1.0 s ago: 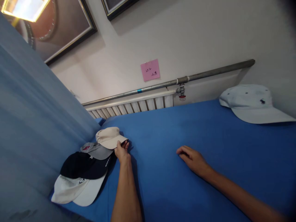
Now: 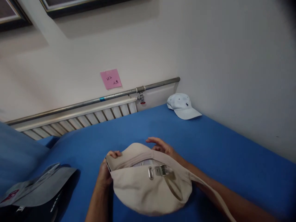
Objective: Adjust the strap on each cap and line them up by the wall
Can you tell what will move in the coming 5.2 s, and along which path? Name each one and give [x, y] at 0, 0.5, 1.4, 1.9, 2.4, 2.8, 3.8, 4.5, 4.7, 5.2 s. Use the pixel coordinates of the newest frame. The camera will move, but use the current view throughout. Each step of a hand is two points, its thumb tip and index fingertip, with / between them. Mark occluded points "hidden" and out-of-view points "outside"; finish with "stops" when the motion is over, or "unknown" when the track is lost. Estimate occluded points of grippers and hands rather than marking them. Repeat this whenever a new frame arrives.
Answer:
beige baseball cap: [150, 180] [142, 172] [135, 163] [131, 162] [135, 168] [135, 166] stops
left hand: [114, 154]/[114, 158] [113, 152]/[112, 145] [122, 160]/[124, 161] [119, 158]/[120, 156] [126, 170]/[127, 167] [129, 167]/[129, 165] [129, 167]/[128, 164] [131, 166]/[131, 166] [132, 166]/[131, 165] [135, 168]/[133, 167]
right hand: [153, 153]/[148, 140] [153, 156]/[152, 157] [153, 164]/[145, 163] [148, 197]/[142, 197] [143, 165]/[144, 170] [139, 158]/[136, 158] [139, 168]/[137, 171] [137, 169]/[137, 173] [137, 168]/[136, 172] [139, 170]/[140, 168]

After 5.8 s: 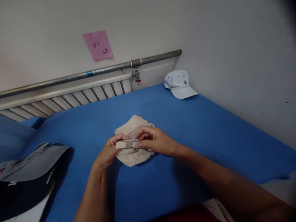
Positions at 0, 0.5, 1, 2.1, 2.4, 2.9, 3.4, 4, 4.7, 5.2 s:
left hand: [130, 143]/[128, 142] [131, 145]/[129, 144] [132, 146]/[130, 146] [131, 159]/[130, 151] [130, 158]/[129, 155] [129, 158]/[128, 155] [130, 159]/[130, 160] [125, 145]/[129, 135] [127, 144]/[128, 135] [130, 145]/[129, 136]
right hand: [137, 146]/[136, 141] [134, 147]/[137, 144] [134, 148]/[137, 144] [133, 153]/[138, 152] [132, 154]/[139, 154] [132, 150]/[140, 153] [134, 153]/[140, 155] [134, 145]/[134, 142] [133, 146]/[135, 148] [138, 144]/[138, 146]

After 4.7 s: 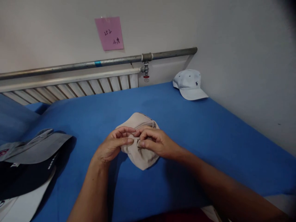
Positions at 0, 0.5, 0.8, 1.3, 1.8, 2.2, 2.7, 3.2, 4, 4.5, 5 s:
beige baseball cap: [139, 141] [139, 142] [139, 142] [140, 141] [140, 142] [141, 143] [141, 144] [142, 144] [145, 144] [145, 144] [143, 142]
left hand: [134, 140]/[135, 131] [137, 141]/[136, 132] [138, 142]/[137, 133] [137, 140]/[135, 134] [136, 141]/[134, 135] [136, 148]/[137, 140] [135, 145]/[140, 146] [136, 155]/[137, 154] [137, 149]/[130, 151] [136, 144]/[133, 143] [141, 148]/[140, 146]
right hand: [140, 143]/[142, 146] [144, 142]/[145, 144] [142, 142]/[143, 145] [141, 141]/[141, 140] [140, 142]/[140, 139] [145, 146]/[143, 143] [147, 144]/[146, 140] [155, 140]/[152, 135] [157, 132]/[158, 129] [155, 132]/[156, 132] [144, 153]/[144, 150]

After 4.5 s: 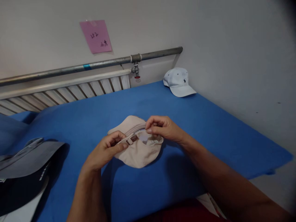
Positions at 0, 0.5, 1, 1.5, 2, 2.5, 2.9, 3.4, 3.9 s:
beige baseball cap: [137, 142] [136, 141] [134, 141] [133, 136] [131, 133] [132, 136] [132, 137] [134, 138] [134, 142]
left hand: [128, 144]/[126, 143] [134, 147]/[134, 145] [128, 144]/[130, 139] [128, 153]/[133, 150] [125, 148]/[129, 143] [125, 145]/[125, 145] [126, 145]/[127, 137] [127, 142]/[129, 145] [126, 139]/[123, 144]
right hand: [146, 130]/[148, 130] [137, 152]/[137, 149] [140, 145]/[134, 145] [140, 145]/[136, 146] [142, 140]/[137, 141] [138, 143]/[135, 138] [139, 142]/[133, 136] [139, 138]/[137, 136] [140, 137]/[133, 135]

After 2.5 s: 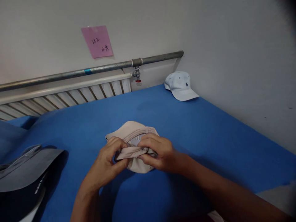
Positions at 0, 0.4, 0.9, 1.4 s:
beige baseball cap: [135, 146] [135, 147] [137, 148] [136, 153]
left hand: [127, 155]/[127, 156] [128, 155]/[129, 146] [129, 152]/[131, 155] [128, 149]/[125, 155]
right hand: [141, 154]/[138, 148] [142, 153]/[135, 146] [142, 147]/[140, 145] [143, 148]/[136, 144]

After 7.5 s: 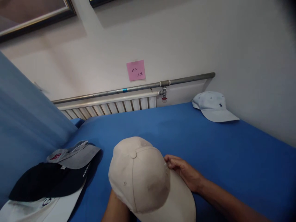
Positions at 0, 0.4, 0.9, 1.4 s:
beige baseball cap: [147, 184] [154, 165] [159, 152] [159, 159]
right hand: [171, 167]/[167, 165] [172, 158]/[170, 154] [177, 150]/[176, 148] [185, 144]/[181, 144]

